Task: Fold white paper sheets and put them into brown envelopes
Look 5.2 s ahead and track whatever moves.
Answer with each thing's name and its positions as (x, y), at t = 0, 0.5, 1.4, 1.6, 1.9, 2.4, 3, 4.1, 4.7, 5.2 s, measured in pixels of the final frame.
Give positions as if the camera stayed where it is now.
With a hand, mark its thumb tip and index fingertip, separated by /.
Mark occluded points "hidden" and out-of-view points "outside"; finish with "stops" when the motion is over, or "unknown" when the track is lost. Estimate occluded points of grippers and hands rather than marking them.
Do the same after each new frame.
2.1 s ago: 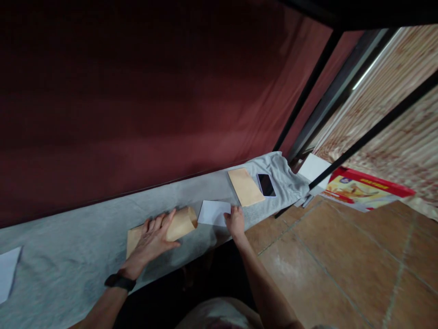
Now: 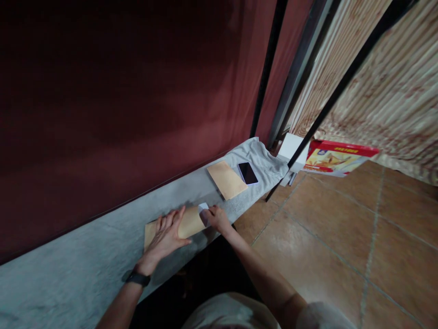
brown envelope: (175, 228) (181, 225) (192, 204) (190, 207) (185, 211) stops
left hand: (189, 237)/(183, 207) (193, 234)/(191, 206) (199, 225)/(194, 221) unknown
right hand: (205, 212)/(205, 219) (208, 217)/(208, 215) (205, 215)/(205, 213) (210, 219)/(209, 214) (202, 225)/(196, 217) (202, 223)/(195, 218) (200, 219)/(194, 216) (204, 238)/(196, 228) (200, 242)/(193, 230) (204, 238)/(200, 226)

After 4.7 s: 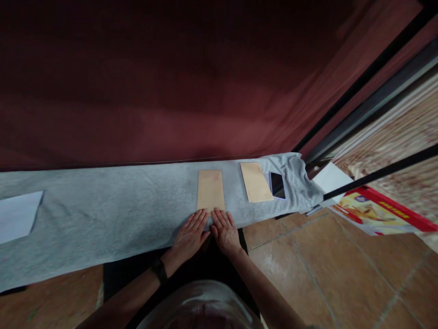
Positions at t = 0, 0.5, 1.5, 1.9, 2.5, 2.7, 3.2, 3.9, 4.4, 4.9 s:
brown envelope: (211, 193) (211, 193) (217, 195) (214, 193) (214, 196) (213, 196) (213, 193) (212, 193) (238, 178) (253, 180)
left hand: (207, 232)/(209, 216) (202, 223)/(201, 213) (210, 211)/(208, 196) (205, 213)/(210, 202) (224, 186)/(225, 177) (225, 187)/(226, 177) (223, 208)/(228, 197) (220, 237)/(222, 217) (210, 222)/(211, 206) (238, 194)/(238, 189)
right hand: (213, 227)/(212, 213) (218, 225)/(218, 212) (216, 208)/(212, 215) (221, 219)/(218, 211) (218, 223)/(219, 209) (219, 223)/(219, 209) (226, 221)/(223, 211) (226, 208)/(227, 207) (250, 192)/(252, 189) (269, 192)/(266, 189)

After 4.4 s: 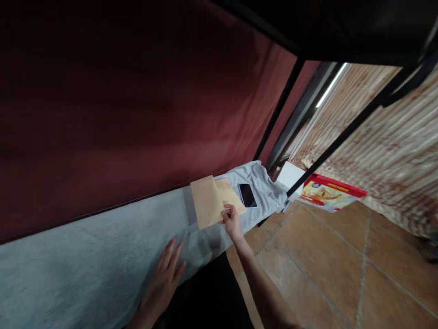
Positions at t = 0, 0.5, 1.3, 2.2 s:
brown envelope: (207, 202) (224, 199) (196, 214) (193, 221)
left hand: (183, 265)/(182, 244) (211, 220)/(210, 214) (192, 227)/(187, 216) (202, 217)/(204, 205)
right hand: (222, 213)/(223, 209) (241, 207)/(238, 204) (217, 223)/(213, 218) (212, 234)/(209, 226)

